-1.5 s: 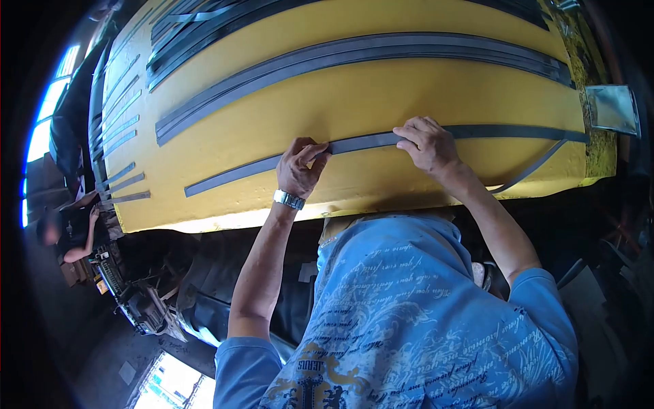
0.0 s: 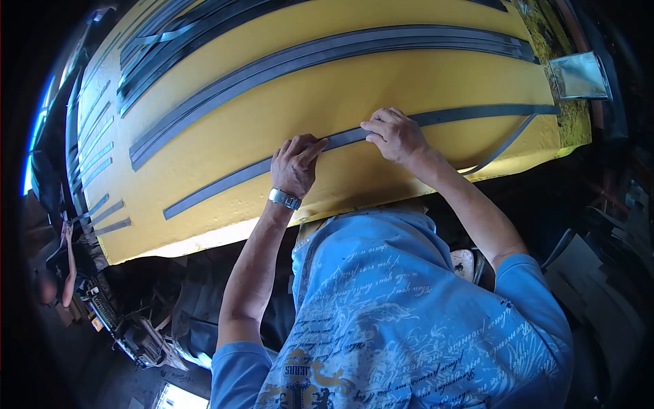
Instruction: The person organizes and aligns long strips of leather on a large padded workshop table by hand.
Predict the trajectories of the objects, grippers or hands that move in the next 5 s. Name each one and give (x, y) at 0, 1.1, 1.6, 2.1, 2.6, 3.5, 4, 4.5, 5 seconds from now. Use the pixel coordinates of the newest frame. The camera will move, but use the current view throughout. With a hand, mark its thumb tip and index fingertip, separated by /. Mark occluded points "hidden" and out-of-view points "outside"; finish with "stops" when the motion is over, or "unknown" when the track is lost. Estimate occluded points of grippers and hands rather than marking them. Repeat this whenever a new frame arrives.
long grey layered leather strip: (345, 137) (330, 142) (345, 139) (352, 137) (355, 136) (360, 135) (365, 133) (367, 135) (374, 133)
left hand: (316, 152)/(324, 142) (277, 169)/(270, 154) (328, 152)/(327, 146) (332, 150)/(329, 141) unknown
right hand: (370, 138)/(366, 126) (366, 137)/(363, 129) (378, 139)/(377, 126) (384, 135)/(381, 124) (384, 135)/(381, 125) (384, 136)/(379, 127) (385, 135)/(380, 127) (410, 137)/(411, 123) (411, 129)/(409, 119)

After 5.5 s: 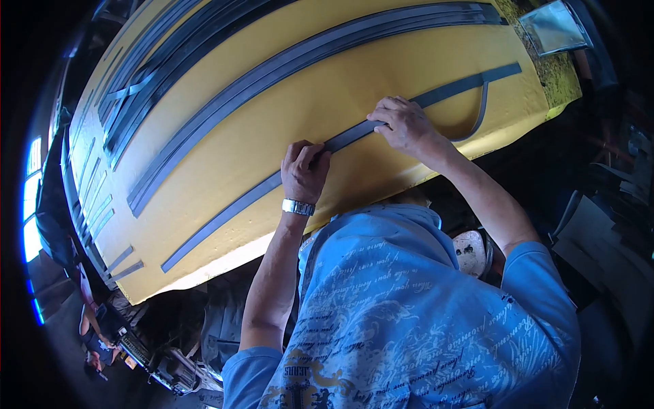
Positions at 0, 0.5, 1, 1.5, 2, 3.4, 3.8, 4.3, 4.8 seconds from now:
long grey layered leather strip: (339, 141) (347, 136) (356, 133) (360, 132) (348, 138) (356, 129) (359, 129) stops
left hand: (327, 155)/(320, 148) (329, 148)/(325, 140) (331, 153)/(348, 139) (340, 152)/(348, 140) (316, 174)/(310, 153) (348, 139)/(343, 129) (350, 139)/(346, 129) (354, 135)/(345, 128) (356, 135)/(346, 127)
right hand: (378, 128)/(374, 118) (385, 128)/(381, 119) (388, 129)/(384, 120) (388, 129)/(384, 120) (386, 130)/(383, 124) (401, 121)/(397, 110) stops

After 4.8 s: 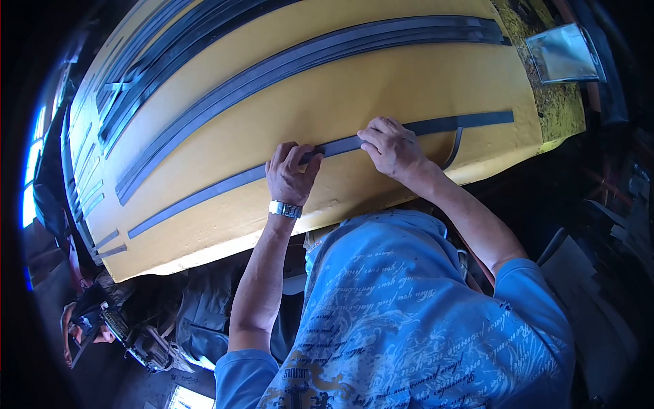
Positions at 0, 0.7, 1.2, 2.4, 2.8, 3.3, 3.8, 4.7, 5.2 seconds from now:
long grey layered leather strip: (327, 149) (313, 155) (363, 138) (372, 137) (369, 138) (314, 158) stops
left hand: (319, 158)/(309, 148) (357, 148)/(352, 143) (359, 146)/(355, 137) (354, 150)/(367, 142) (356, 153)/(376, 140) (366, 147)/(365, 143) (367, 147)/(363, 143) (371, 147)/(366, 137) (374, 146)/(366, 137)
right hand: (367, 146)/(366, 139) (397, 144)/(396, 127) (402, 138)/(402, 127) (402, 138)/(401, 128) (403, 137)/(402, 130) (400, 149)/(398, 131) (427, 147)/(425, 130) (424, 136)/(422, 125) (424, 135)/(422, 126)

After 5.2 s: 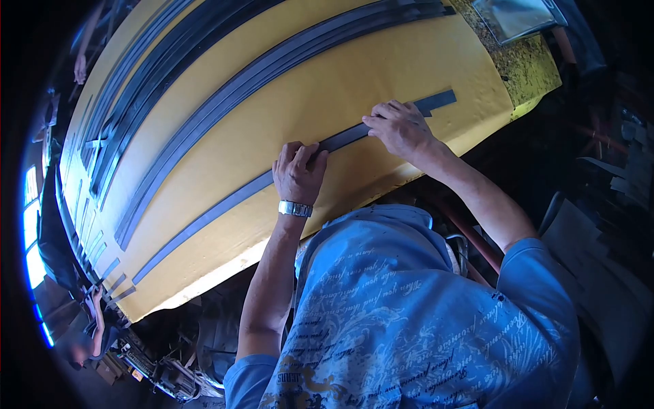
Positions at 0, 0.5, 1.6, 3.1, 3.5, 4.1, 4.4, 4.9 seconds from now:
long grey layered leather strip: (270, 178) (269, 178) (304, 158) (331, 145) (340, 140) (342, 139) (343, 139) (367, 131)
left hand: (323, 155)/(314, 148) (327, 157)/(321, 144) (368, 135)/(364, 130) (402, 127)/(397, 118) (414, 116)/(409, 104) (414, 113)/(411, 103) (410, 116)/(416, 107) (353, 180)/(342, 143)
right hand: (373, 132)/(369, 122) (373, 132)/(370, 123) (406, 107)/(413, 102) (428, 99)/(423, 98) (435, 104)/(432, 102) (434, 104)/(431, 102) (435, 103)/(433, 104) (497, 89)/(498, 83)

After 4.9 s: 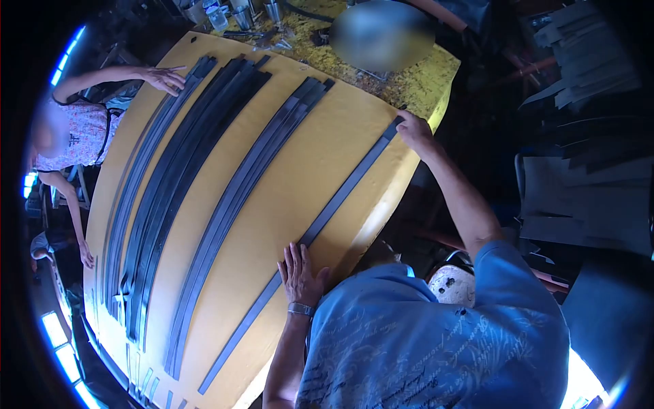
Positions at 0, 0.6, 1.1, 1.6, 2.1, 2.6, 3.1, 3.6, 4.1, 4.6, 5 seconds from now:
long grey layered leather strip: (315, 228) (322, 218) (289, 278) (259, 323) (248, 330) (269, 311) (265, 300) (243, 296) (193, 254) (196, 256) (175, 303)
left hand: (324, 267)/(302, 245) (326, 264)/(297, 246) (351, 224)/(338, 213) (244, 364)/(232, 359) (226, 384)/(211, 380) (224, 380)/(217, 377) (202, 380)/(200, 377) (185, 383)/(185, 378) (154, 361)/(154, 355) (171, 330)/(167, 326) (168, 332)/(169, 330)
right hand: (398, 124)/(398, 117) (361, 192)/(353, 175) (340, 221)/(334, 204) (346, 211)/(339, 192) (353, 202)/(344, 187) (357, 199)/(350, 193) (352, 208)/(347, 195) (330, 194)/(328, 193) (246, 139)/(244, 139) (230, 184)/(230, 166) (235, 251)/(218, 232)

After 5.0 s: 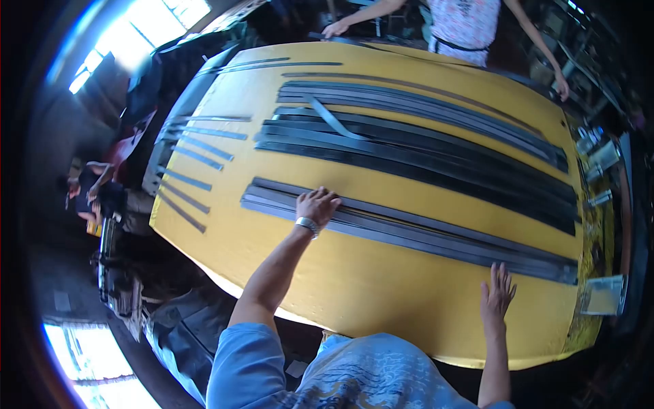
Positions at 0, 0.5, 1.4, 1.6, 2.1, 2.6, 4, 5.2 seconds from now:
long black leather strip: (409, 170) (385, 165) (310, 136) (347, 159) (435, 191) (468, 222) (524, 211) (551, 231)
dark green leather strip: (399, 144) (399, 144) (399, 144) (399, 144) (400, 160) (420, 157) (384, 149) (393, 144)
left hand: (336, 200)/(334, 198) (276, 147)/(272, 144) (281, 155)/(272, 137) (300, 207)/(298, 178) (331, 124)/(334, 116) (333, 121)/(324, 119) (291, 119)/(290, 119) (289, 122)/(290, 110)
right hand: (483, 284)/(495, 264) (433, 320)/(452, 301) (355, 242)/(377, 205) (303, 188)/(323, 151) (459, 223)/(467, 212) (506, 275)/(510, 265) unknown

